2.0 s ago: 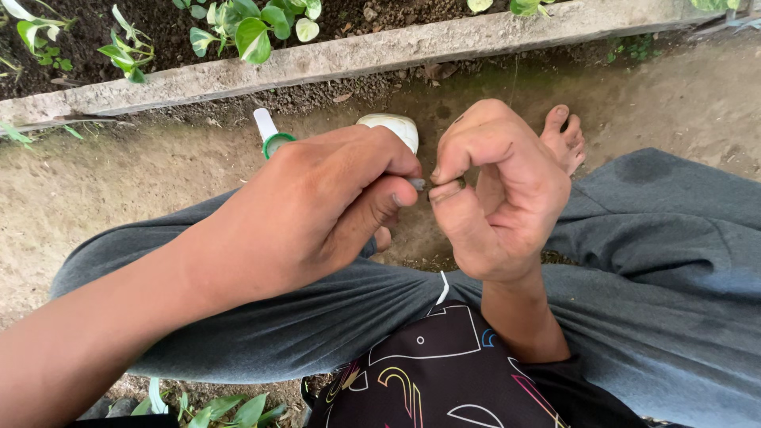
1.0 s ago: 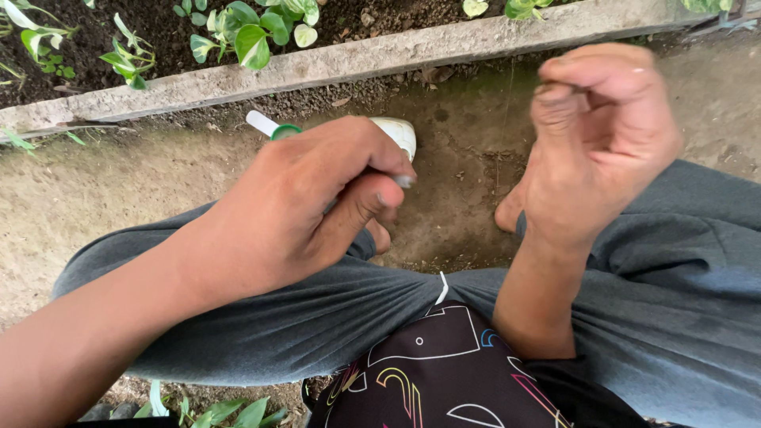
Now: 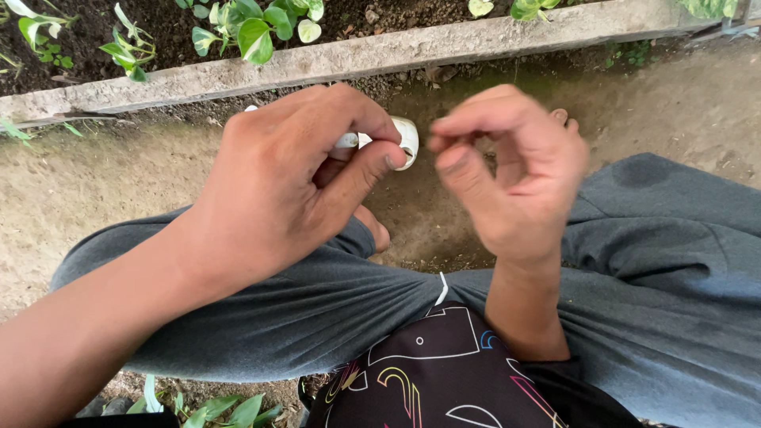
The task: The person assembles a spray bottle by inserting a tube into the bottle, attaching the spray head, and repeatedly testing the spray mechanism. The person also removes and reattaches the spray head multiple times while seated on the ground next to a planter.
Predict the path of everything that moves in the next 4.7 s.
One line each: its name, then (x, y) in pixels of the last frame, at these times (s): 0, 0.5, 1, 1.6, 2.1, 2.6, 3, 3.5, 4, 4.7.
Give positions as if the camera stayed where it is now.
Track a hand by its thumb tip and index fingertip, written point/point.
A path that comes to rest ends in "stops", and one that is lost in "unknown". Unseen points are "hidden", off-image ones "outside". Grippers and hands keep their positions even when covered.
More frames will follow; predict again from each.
green and white spray head with tube: (342, 140) (345, 160) (324, 165) (234, 173) (267, 161) (280, 175) (282, 172) (287, 175) (294, 172) (309, 157)
small dark twig: (407, 151) (382, 165) (387, 157) (392, 148) (381, 168) (369, 188) (376, 182) (385, 179) (389, 181) hidden
left hand: (396, 160)/(386, 143) (379, 160)/(369, 156) (354, 174)/(344, 165) (318, 150)/(308, 137) (340, 187)/(339, 179) (357, 202)/(356, 193) (363, 195)/(359, 186) (373, 192)/(365, 190) (376, 195)/(363, 192) (360, 199)/(376, 181)
right hand: (451, 159)/(458, 142) (445, 118)/(444, 107) (382, 178)/(375, 158) (400, 146)/(401, 146) (373, 178)/(382, 170) (372, 189)/(376, 183) (378, 182)/(383, 172) (391, 175)/(391, 173) (400, 177)/(396, 176) (416, 152)/(420, 153)

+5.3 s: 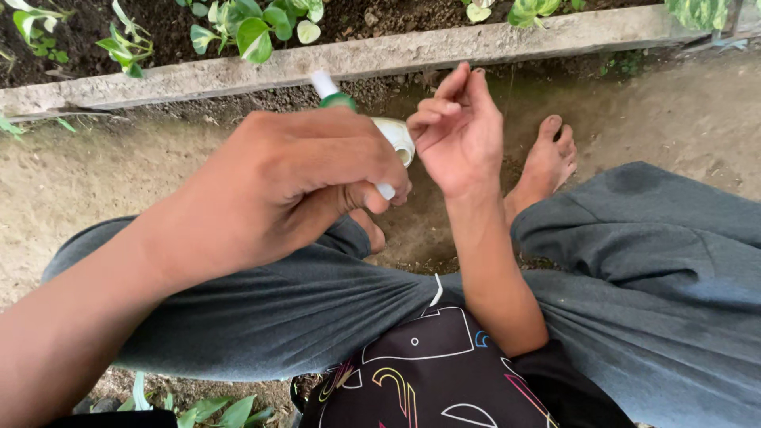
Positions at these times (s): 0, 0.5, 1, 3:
green and white spray head with tube: (334, 100) (430, 112) (411, 49) (466, 97)
left hand: (350, 189)/(396, 187) (374, 194)/(427, 181) (387, 161)/(427, 133) unknown
right hand: (482, 75)/(474, 76) (496, 51)/(481, 82) (472, 63)/(470, 53) (448, 142)/(484, 55)

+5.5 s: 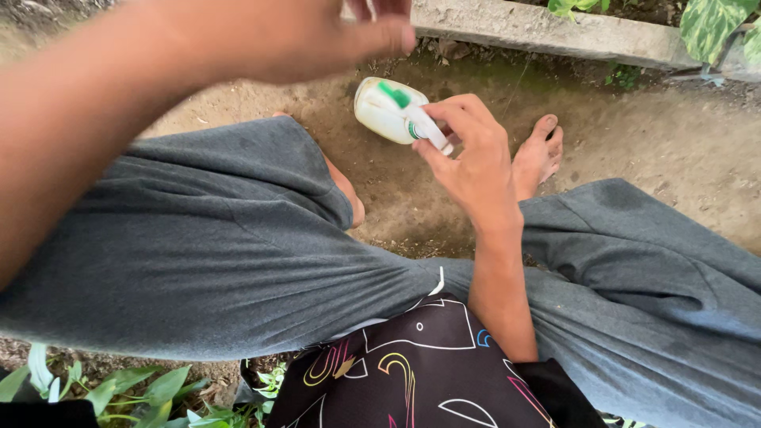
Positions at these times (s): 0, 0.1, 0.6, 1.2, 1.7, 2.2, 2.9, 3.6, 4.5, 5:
green and white spray head with tube: (421, 121) (427, 117) (446, 116) (452, 136) (450, 123) (432, 113) (429, 103) (518, 53) (537, 37) (524, 85)
white plastic bottle: (386, 111) (386, 111) (386, 111) (386, 111) (397, 108) (394, 119) (389, 115) (442, 112) (448, 157) (459, 144)
right hand: (419, 146)/(426, 114) (414, 139)/(435, 113) (422, 133)/(459, 104) (413, 138)/(455, 121) (401, 113)/(440, 77) (385, 113)/(423, 66) (378, 86)/(424, 52) (467, 61)/(465, 19) (497, 78)/(536, 27) (499, 63)/(501, 45)

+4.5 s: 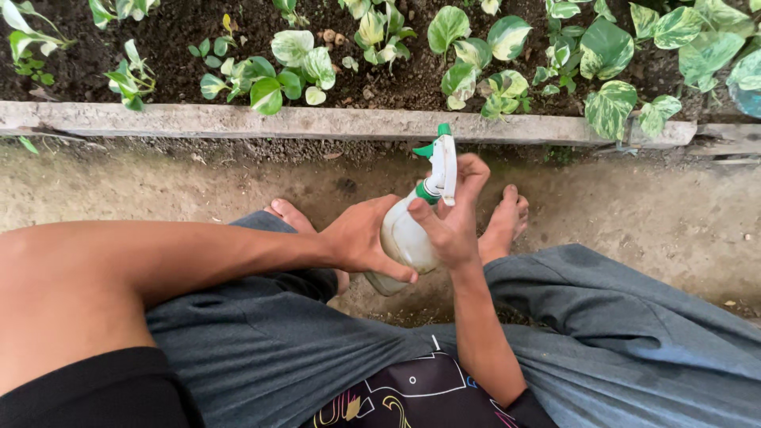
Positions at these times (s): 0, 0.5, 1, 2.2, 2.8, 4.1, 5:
green and white spray head with tube: (441, 164) (441, 191) (444, 198) (466, 177) (461, 177) (428, 201) (428, 205)
white plastic bottle: (404, 241) (407, 233) (410, 229) (404, 256) (400, 246) (399, 225) (398, 230)
left hand: (412, 279)/(408, 215) (387, 267)/(397, 205) (360, 210)/(362, 169) (353, 212)/(348, 185) (349, 215)/(346, 190) (357, 199)/(350, 179) (363, 201)/(356, 182)
right hand: (420, 190)/(442, 157) (421, 180)/(421, 169) (419, 168)/(419, 163) (471, 151)/(447, 158) (459, 150)/(438, 155) (410, 172)/(413, 174) (409, 177)/(412, 183)

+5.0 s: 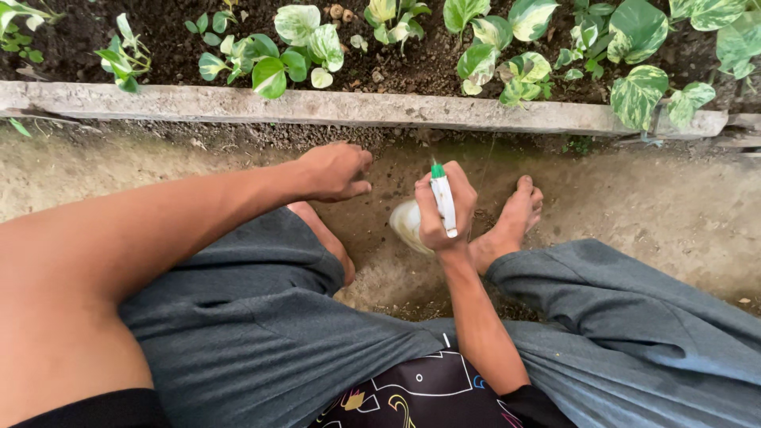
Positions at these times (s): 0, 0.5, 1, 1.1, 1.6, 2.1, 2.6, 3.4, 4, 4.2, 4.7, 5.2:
green and white spray head with tube: (442, 199) (452, 192) (551, 143) (561, 130) (553, 93) (575, 61) (415, 88) (292, 49) (319, 68) (323, 65) (310, 60) (314, 78)
white plastic bottle: (409, 225) (413, 220) (437, 193) (446, 171) (443, 184) (537, 121) (477, 115) (410, 108) (431, 120) (432, 121) (420, 114) (427, 119)
left hand: (371, 191)/(363, 170) (371, 193)/(364, 173) (387, 141)/(368, 142) (389, 110)/(367, 114) (436, 141)/(404, 58) (580, 139)/(584, 8) (481, 21)/outside (298, 8)/(321, 10) (331, 32)/(349, 29) (336, 28)/(351, 28) (321, 36)/(339, 34) (316, 48)/(337, 46)
right hand: (423, 168)/(425, 175) (434, 160)/(427, 161) (593, 115)/(551, 115) (617, 79)/(572, 84) (575, 29)/(545, 45) (548, 21)/outside (408, 180)/(424, 18) (446, 160)/(423, 73) (465, 175)/(439, 81) (468, 174)/(442, 82) (459, 170)/(431, 77) (451, 160)/(433, 77)

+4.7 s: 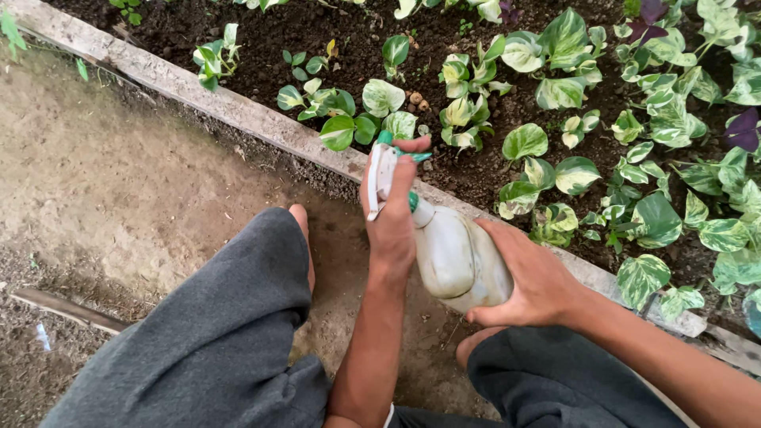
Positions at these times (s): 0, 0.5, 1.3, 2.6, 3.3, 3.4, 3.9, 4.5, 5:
green and white spray head with tube: (383, 174) (374, 176) (386, 189) (386, 181) (383, 179) (386, 178) (422, 141) (426, 154) (455, 161)
white plastic bottle: (460, 258) (463, 260) (461, 263) (461, 257) (457, 256) (458, 255) (476, 243) (482, 262) (495, 250)
left hand: (403, 161)/(419, 164) (388, 152)/(407, 159) (421, 167)/(429, 166) (415, 168)/(421, 166) (413, 168)/(420, 167) (412, 172)/(420, 165) (429, 172)/(429, 137) (443, 181)/(459, 166) (485, 194)/(496, 172)
right hand: (473, 317)/(479, 222) (472, 312)/(480, 220) (475, 318)/(477, 223) (475, 313)/(479, 220) (470, 312)/(478, 219) (469, 312)/(478, 218) (486, 299)/(489, 211) (502, 301)/(483, 237) (493, 306)/(513, 221)

